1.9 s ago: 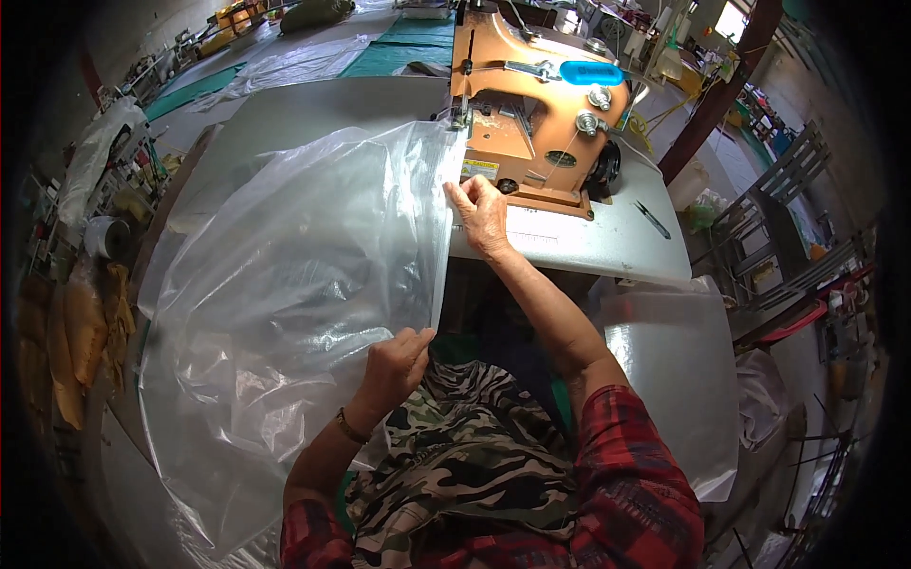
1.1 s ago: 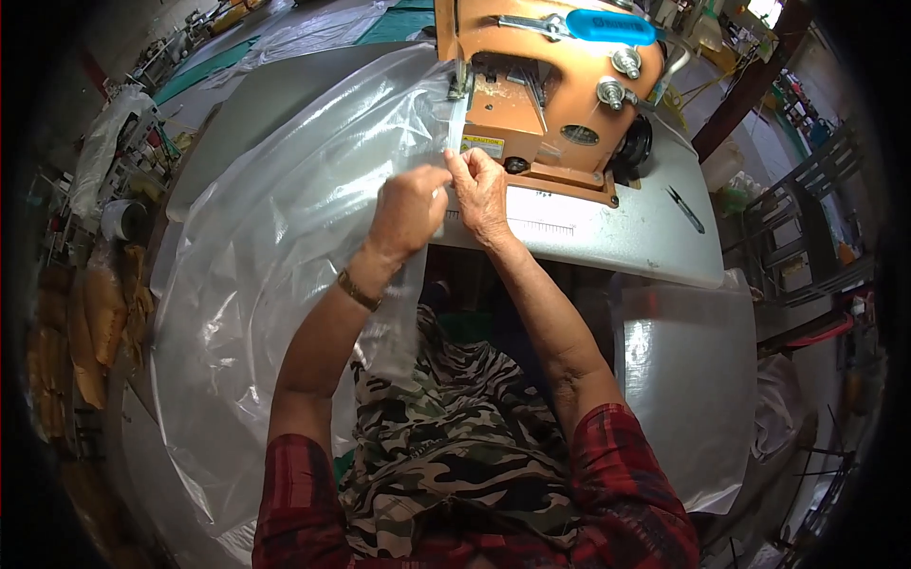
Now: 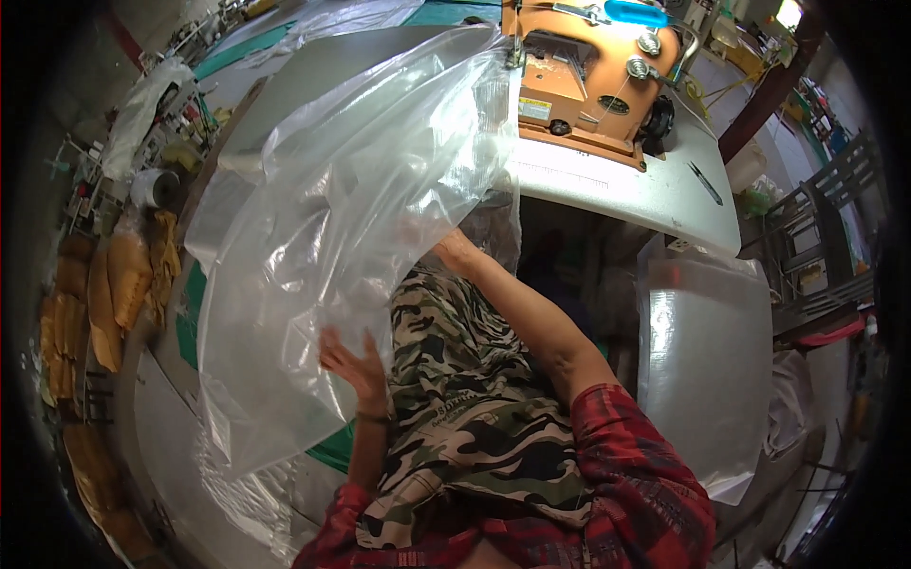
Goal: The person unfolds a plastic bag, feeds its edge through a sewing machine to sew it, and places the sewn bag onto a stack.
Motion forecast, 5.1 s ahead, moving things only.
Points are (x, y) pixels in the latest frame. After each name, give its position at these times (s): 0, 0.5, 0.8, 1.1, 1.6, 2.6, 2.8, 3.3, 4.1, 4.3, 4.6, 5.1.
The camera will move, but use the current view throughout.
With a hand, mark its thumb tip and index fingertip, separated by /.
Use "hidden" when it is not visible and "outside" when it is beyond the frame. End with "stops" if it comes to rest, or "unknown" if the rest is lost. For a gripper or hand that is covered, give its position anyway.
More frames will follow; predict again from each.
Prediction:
large translucent plastic bag: (349, 235) (328, 228) (327, 232) (325, 232) (325, 235) (362, 257) (357, 261) (363, 275) (328, 315) (318, 320) (315, 328) (338, 307)
left hand: (365, 328)/(326, 321) (370, 306)/(348, 303) (350, 294)/(329, 296) (357, 278)/(342, 279) (284, 385)/(285, 375) (286, 337)/(282, 343) (296, 332)/(291, 340) (438, 357)/(433, 349) (390, 390)/(396, 376) (392, 392)/(399, 375) (390, 396)/(401, 374) (383, 362)/(387, 373)
right hand: (411, 226)/(401, 222) (309, 242)/(298, 242) (306, 237)/(297, 237) (311, 210)/(303, 206) (411, 152)/(413, 137) (418, 351)/(407, 361) (442, 361)/(433, 368) (494, 345)/(498, 337) (436, 390)/(428, 381) (421, 387)/(404, 374) (420, 389)/(405, 380) (414, 403)/(400, 388)

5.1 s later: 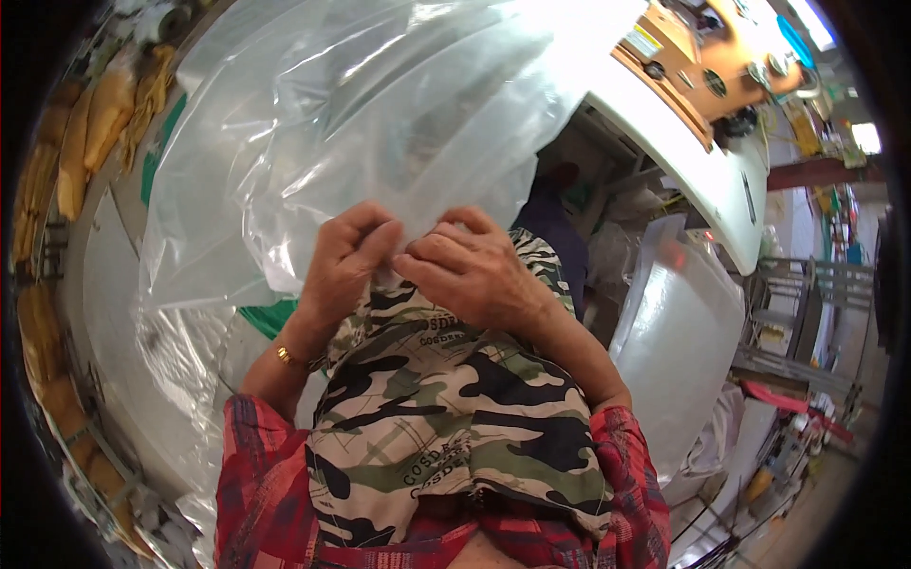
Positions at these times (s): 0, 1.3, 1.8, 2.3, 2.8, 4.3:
large translucent plastic bag: (363, 142) (349, 150) (346, 163) (344, 164) (347, 151) (415, 66)
left hand: (397, 226)/(396, 241) (430, 235)/(427, 233) (438, 248)/(431, 237) (431, 245)/(431, 217) (438, 241)/(440, 212) (411, 232)/(435, 218)
right hand: (419, 288)/(410, 264) (478, 212)/(460, 204) (469, 231)/(454, 223) (460, 227)/(446, 216) (459, 206)/(477, 190) (574, 66)/(573, 33)

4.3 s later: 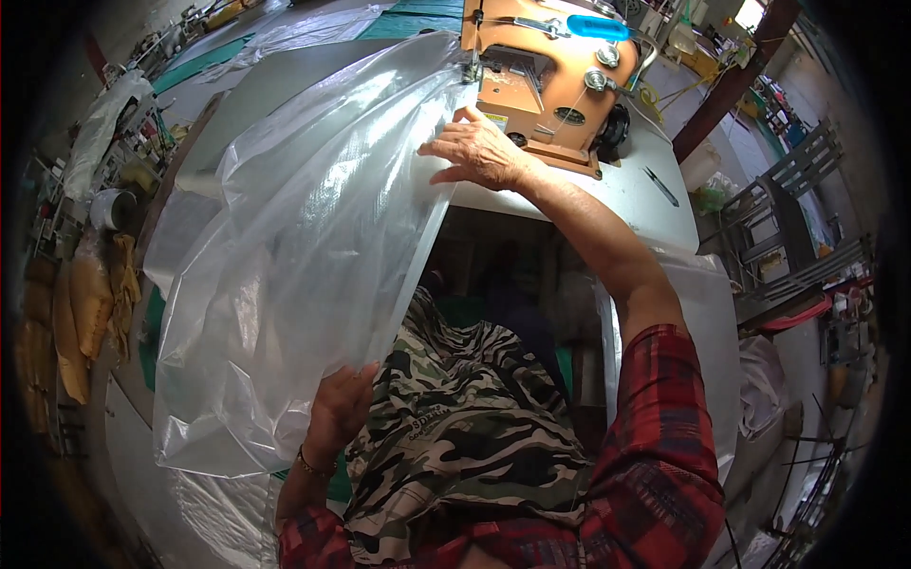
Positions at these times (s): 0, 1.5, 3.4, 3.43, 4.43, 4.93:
large translucent plastic bag: (313, 256) (336, 215) (317, 213) (316, 215) (312, 221) (325, 209)
left hand: (368, 382)/(378, 367) (421, 265)/(424, 265) (454, 164)/(449, 170) (453, 164)/(448, 168) (420, 182)/(394, 171) (407, 189)/(401, 195)
right hand: (437, 182)/(424, 153) (456, 116)/(455, 140) (464, 119)/(462, 108) stops

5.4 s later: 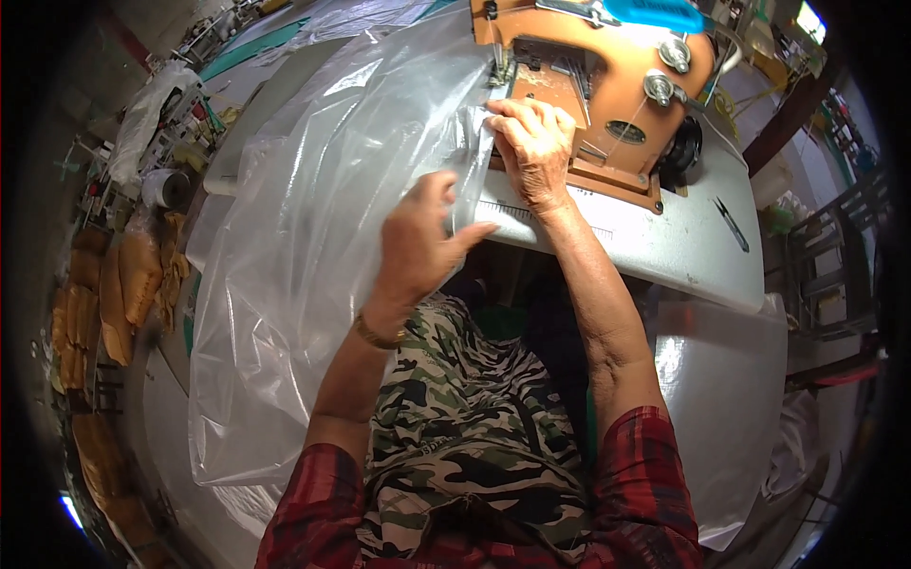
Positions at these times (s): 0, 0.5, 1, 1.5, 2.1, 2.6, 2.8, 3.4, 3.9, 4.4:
large translucent plastic bag: (327, 235) (311, 247) (310, 238) (311, 240) (313, 236) (313, 234) (314, 230) stops
left hand: (479, 216)/(455, 193) (474, 186)/(479, 163) (477, 161)/(484, 142) (479, 154)/(480, 141) (482, 149)/(479, 147) (481, 138)/(476, 137) stops
right hand: (496, 133)/(496, 125) (494, 133)/(495, 124) (499, 127)/(495, 106) stops

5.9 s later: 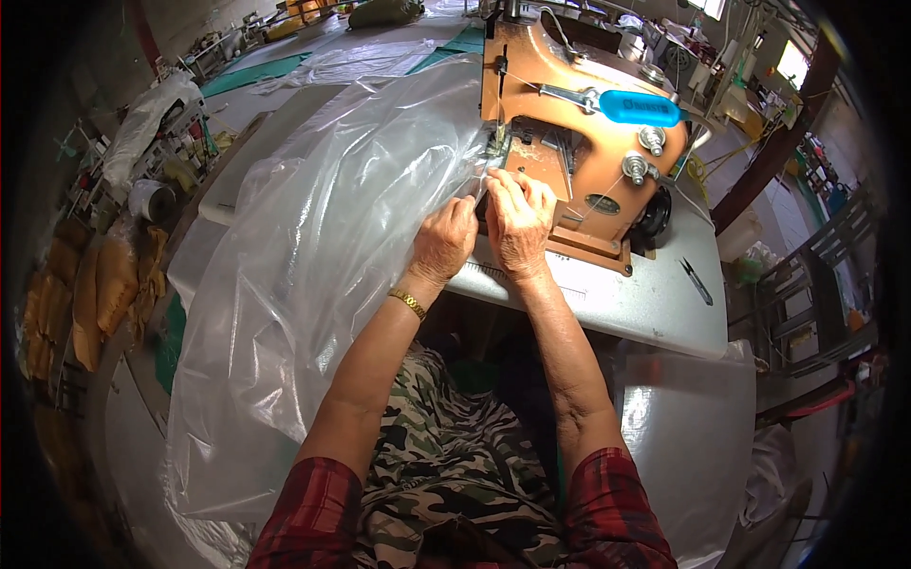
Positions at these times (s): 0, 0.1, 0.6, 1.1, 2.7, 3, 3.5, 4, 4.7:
large translucent plastic bag: (313, 270) (314, 270) (317, 268) (311, 268) (359, 275) (335, 284) (324, 278) (281, 286) (166, 109)
left hand: (471, 213)/(472, 202) (473, 212)/(474, 202) (474, 213)/(474, 201) (481, 208)/(468, 199) (358, 182)/(345, 184) (312, 224)/(302, 232) (307, 281)/(291, 246) (349, 396)/(337, 377) (56, 238)/(47, 241)
right hand: (493, 201)/(494, 180) (494, 202)/(495, 181) (497, 199)/(495, 180) (497, 201)/(496, 181) outside (464, 76)/(474, 70) (429, 314)/(441, 295) (273, 321)/(274, 278) (272, 168)/(269, 123)

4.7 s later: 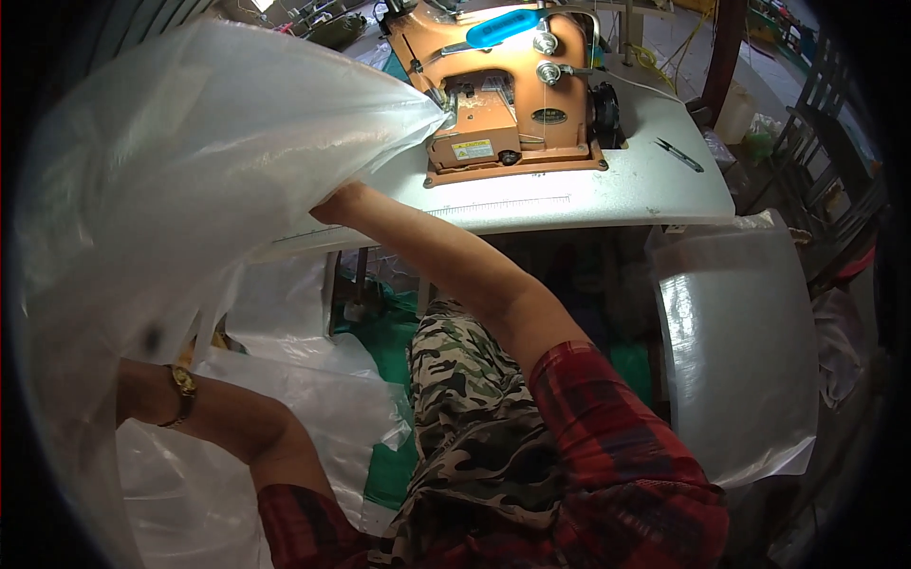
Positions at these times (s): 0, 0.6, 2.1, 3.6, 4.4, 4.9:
large translucent plastic bag: (178, 192) (253, 284) (348, 293) (359, 281) (363, 270) (370, 274)
left hand: (115, 331)/(107, 338) (108, 330)/(82, 359) (399, 220)/(401, 220) (426, 247)/(432, 251) (426, 250)/(416, 254) (428, 244)/(419, 247)
right hand: (277, 195)/(261, 166) (419, 326)/(424, 322) (441, 345)/(450, 337) (406, 382)/(419, 356) (400, 271)/(393, 260) (451, 192)/(445, 184)

